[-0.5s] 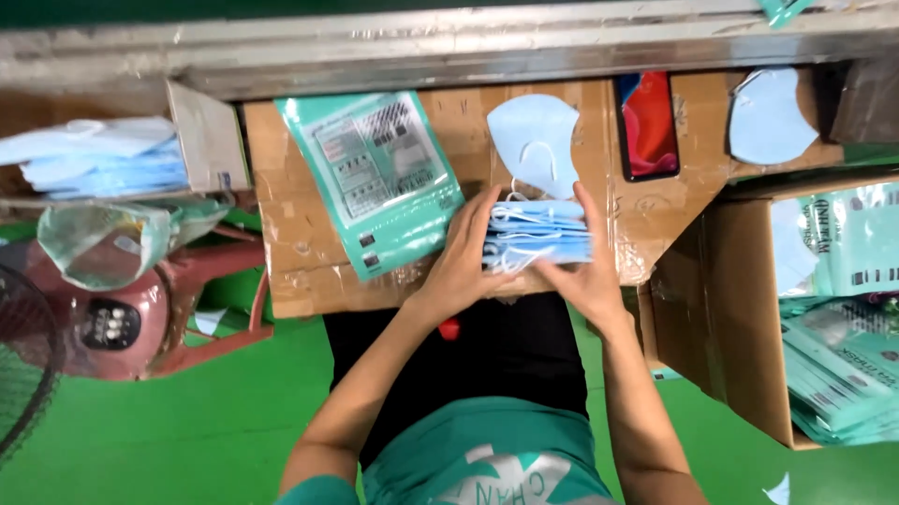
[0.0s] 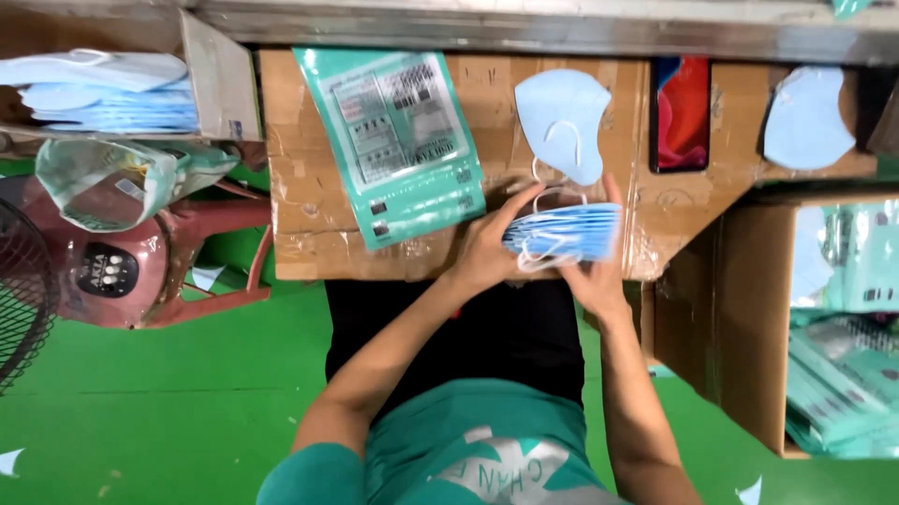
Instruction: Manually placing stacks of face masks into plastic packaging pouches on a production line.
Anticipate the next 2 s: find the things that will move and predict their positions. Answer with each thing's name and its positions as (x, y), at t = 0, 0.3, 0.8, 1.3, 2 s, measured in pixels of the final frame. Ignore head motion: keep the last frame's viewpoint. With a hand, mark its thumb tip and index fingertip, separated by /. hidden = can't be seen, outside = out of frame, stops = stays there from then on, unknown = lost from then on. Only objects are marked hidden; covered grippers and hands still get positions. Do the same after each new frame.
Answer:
stack of light blue face masks: (562, 233) (574, 221) (489, 197) (471, 183) (488, 202)
left hand: (553, 258)/(539, 184) (544, 244)/(522, 173) (428, 183)/(433, 167) (438, 172)/(437, 152) (451, 181)/(454, 163)
right hand: (551, 248)/(608, 180) (591, 230)/(605, 195) (526, 182)/(527, 153) (503, 169)/(495, 145) (511, 183)/(518, 160)

